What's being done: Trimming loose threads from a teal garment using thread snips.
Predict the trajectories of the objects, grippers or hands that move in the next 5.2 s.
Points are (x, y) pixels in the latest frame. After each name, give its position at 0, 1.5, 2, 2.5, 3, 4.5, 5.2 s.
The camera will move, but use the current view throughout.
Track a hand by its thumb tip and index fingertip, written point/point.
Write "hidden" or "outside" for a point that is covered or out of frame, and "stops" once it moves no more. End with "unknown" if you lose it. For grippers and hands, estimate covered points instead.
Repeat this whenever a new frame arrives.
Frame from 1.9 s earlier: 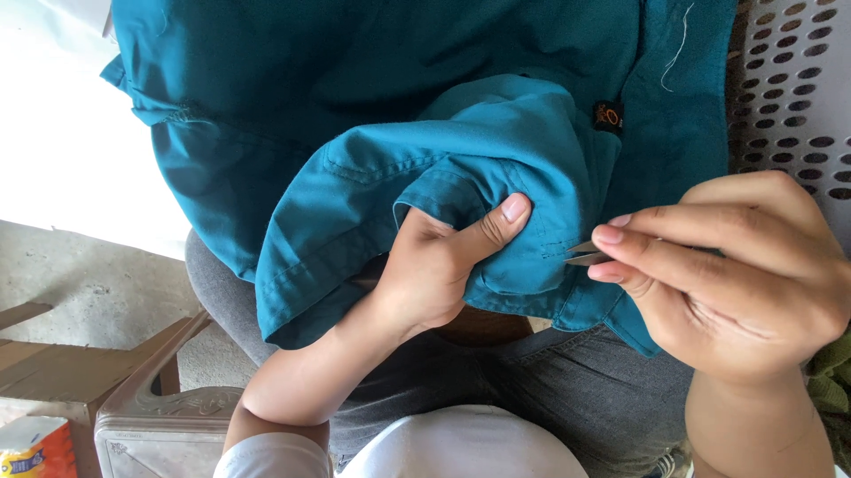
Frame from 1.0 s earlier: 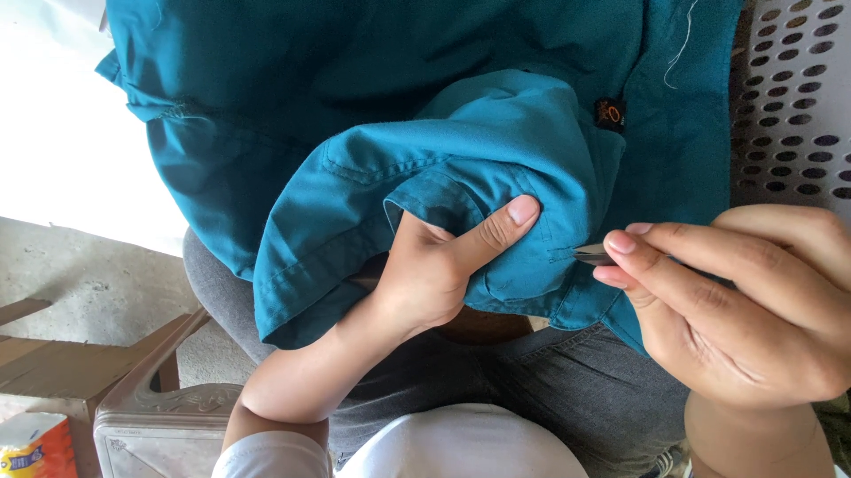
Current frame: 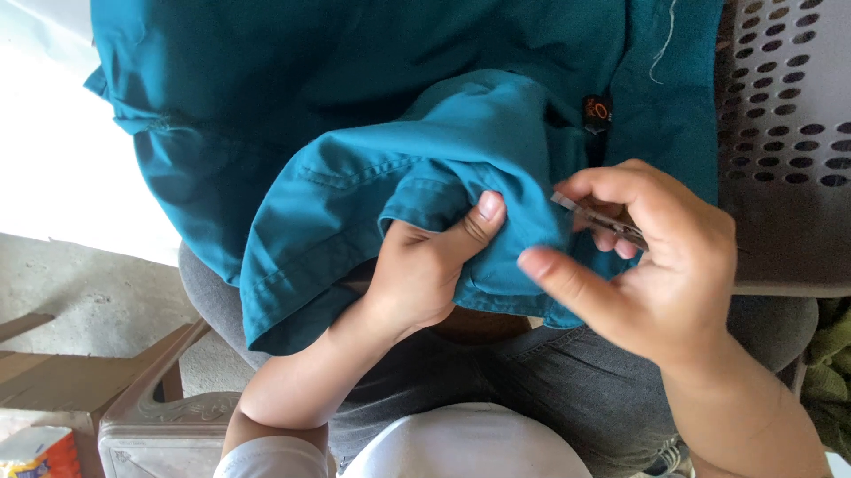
metal thread snips: (605, 222) (602, 282) (576, 264) (571, 259) (579, 260) (602, 275) (564, 247)
left hand: (499, 197)/(509, 173) (533, 250)/(529, 214) (532, 250)/(521, 230) (528, 249)/(519, 216) (531, 250)/(519, 216) (532, 250)/(525, 214) (523, 245)/(518, 218)
right hand: (525, 249)/(564, 200) (573, 277)/(602, 225) (569, 268)/(591, 244) (565, 259)/(591, 250) (565, 266)/(599, 240) (568, 267)/(601, 236) (551, 249)/(580, 241)

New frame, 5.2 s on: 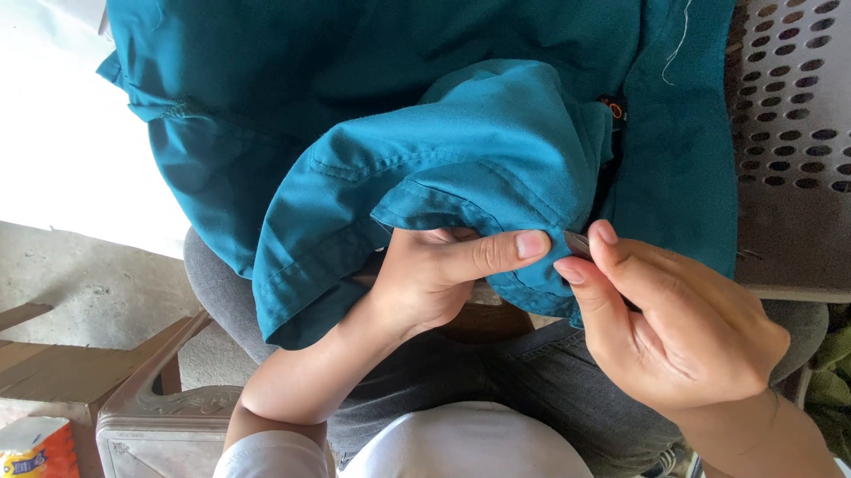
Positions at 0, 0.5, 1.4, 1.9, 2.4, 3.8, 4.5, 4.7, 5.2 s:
teal garment: (425, 130) (425, 132) (477, 83) (502, 86) (522, 144) (500, 159) (446, 81) (430, 40) (412, 73)
metal thread snips: (582, 247) (697, 226) (679, 95) outside outside outside outside outside (691, 378)
left hand: (544, 244)/(538, 217) (539, 230)/(536, 186) (416, 151)/(503, 107) (510, 268)/(513, 140) (542, 418)/(550, 343) outside/(543, 453) (475, 173)/(528, 111) (439, 150)/(513, 83) (409, 151)/(538, 108)
right hand: (570, 249)/(599, 241) (630, 207)/(616, 214) (580, 141)/(662, 126) outside outside (743, 122)/(839, 183) (850, 23)/outside outside (612, 241)/(612, 266)

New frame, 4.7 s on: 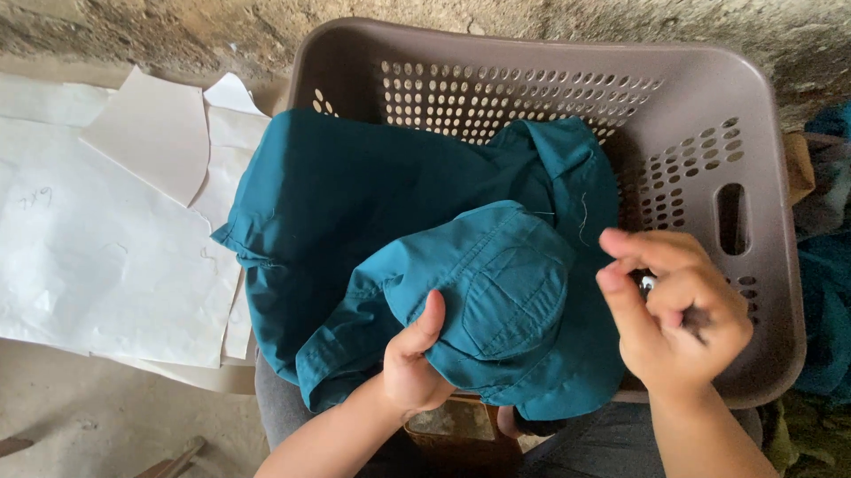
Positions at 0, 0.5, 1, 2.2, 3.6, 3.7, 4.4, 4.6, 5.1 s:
teal garment: (425, 246) (416, 261) (417, 264) (429, 257) (431, 252) stops
metal thread snips: (661, 297) (565, 417) (552, 422) (629, 317) (566, 316) (566, 315) (541, 301) (541, 300) (589, 314)
left hand: (430, 299)/(471, 265) (414, 300)/(486, 277) (423, 301)/(495, 279) (499, 337)/(485, 274) (498, 332)/(486, 280) (498, 332)/(486, 280) (502, 333)/(487, 279) (502, 335)/(488, 279) (502, 337)/(490, 292)
right hand: (615, 270)/(669, 325) (515, 342)/(520, 358) (526, 358)/(532, 380) (631, 324)/(595, 311) (543, 313)/(552, 295) (545, 314)/(551, 296) (544, 310)/(545, 296) (543, 310)/(546, 294) (569, 312)/(580, 285)

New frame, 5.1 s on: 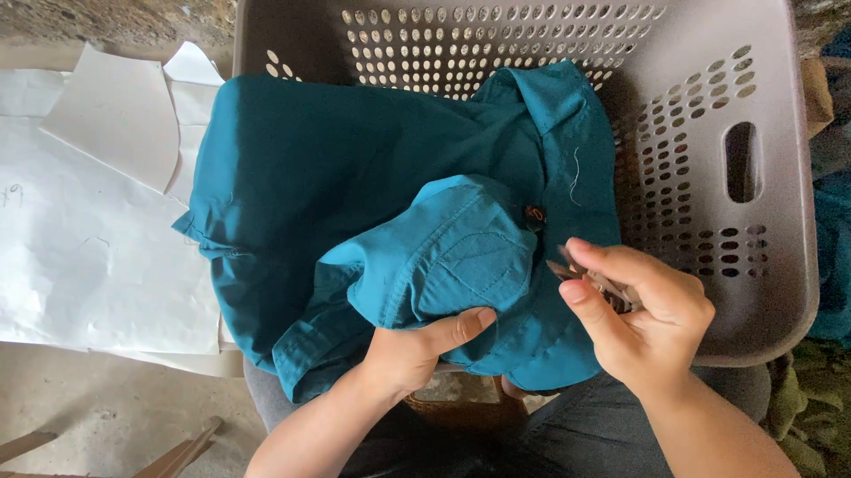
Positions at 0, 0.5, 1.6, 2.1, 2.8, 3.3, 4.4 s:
metal thread snips: (592, 281) (548, 338) (548, 308) (529, 310) (518, 315) (512, 316) (604, 336)
left hand: (490, 313)/(476, 261) (446, 326)/(451, 320) (478, 318)/(471, 266) (484, 324)/(478, 279) (483, 322)/(476, 277) (487, 319)/(479, 270) (481, 316)/(468, 268)
right hand: (568, 281)/(580, 248) (498, 298)/(502, 284) (540, 318)/(531, 272) (532, 300)/(518, 296) (528, 299)/(514, 298) (522, 304)/(513, 304) (556, 335)/(556, 330)

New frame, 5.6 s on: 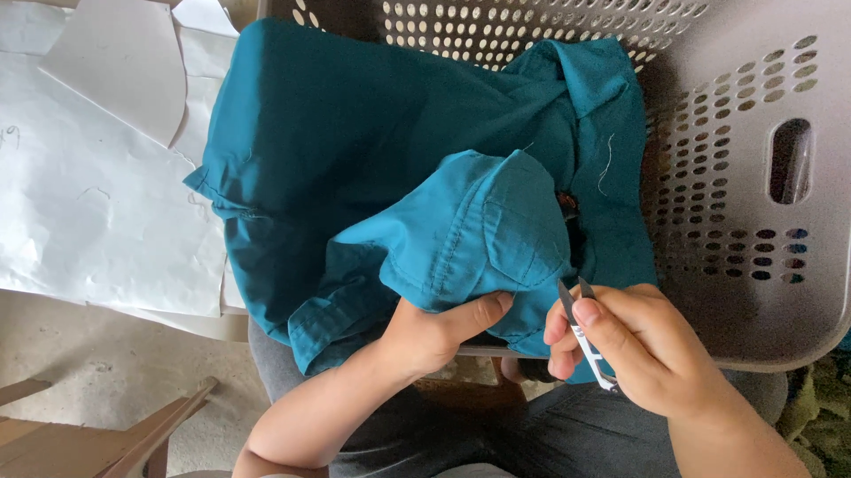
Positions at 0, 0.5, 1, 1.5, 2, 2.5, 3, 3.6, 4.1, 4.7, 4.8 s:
metal thread snips: (586, 335) (579, 340) (573, 338) (569, 335) (568, 335) (568, 334) (568, 334) (554, 308) (558, 309) (594, 311) (614, 308)
left hand: (503, 297)/(492, 242) (504, 303)/(496, 255) (504, 303)/(496, 255) (501, 301)/(493, 254) (504, 299)/(497, 257) (503, 301)/(494, 251) (507, 299)/(498, 251) (518, 302)/(509, 264) (517, 301)/(503, 253) (511, 297)/(496, 239) (513, 299)/(494, 234)
right hand: (581, 306)/(557, 342) (563, 313)/(547, 353) (558, 312)/(548, 351) (555, 309)/(545, 345) (554, 309)/(548, 354) (555, 308)/(549, 357) (553, 307)/(547, 352) (549, 319)/(540, 331) (565, 321)/(550, 335) (589, 349)/(575, 275) (619, 342)/(601, 262)

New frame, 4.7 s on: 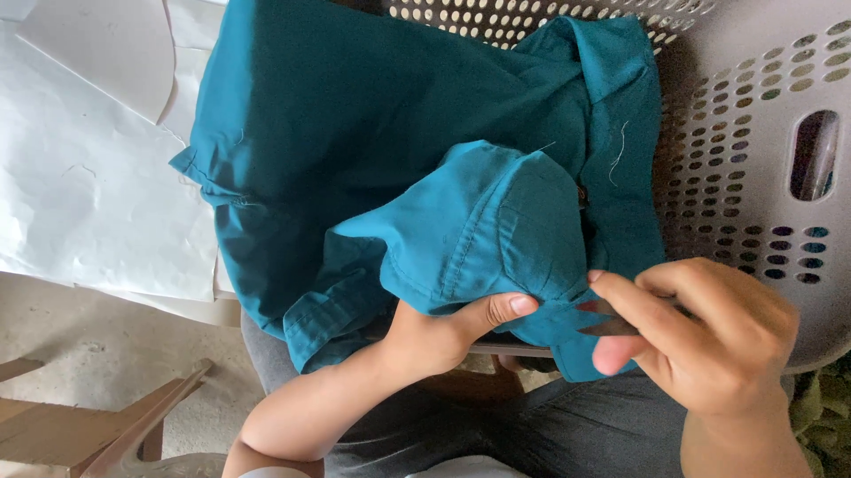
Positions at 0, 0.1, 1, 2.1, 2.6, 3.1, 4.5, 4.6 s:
metal thread snips: (614, 317) (637, 314) (577, 315) (650, 338) (588, 327) (577, 324) stops
left hand: (525, 299)/(509, 236) (527, 302)/(508, 230) (524, 308)/(512, 228) (518, 299)/(510, 231) (545, 333)/(544, 276) (547, 334)/(538, 247) (547, 330)/(535, 252) (547, 329)/(535, 255)
right hand: (609, 358)/(594, 277) (642, 353)/(623, 263) (585, 325)/(579, 289) (638, 359)/(614, 290) (588, 343)/(586, 303) (577, 326)/(590, 306) (570, 330)/(593, 306) (568, 331)/(590, 307)

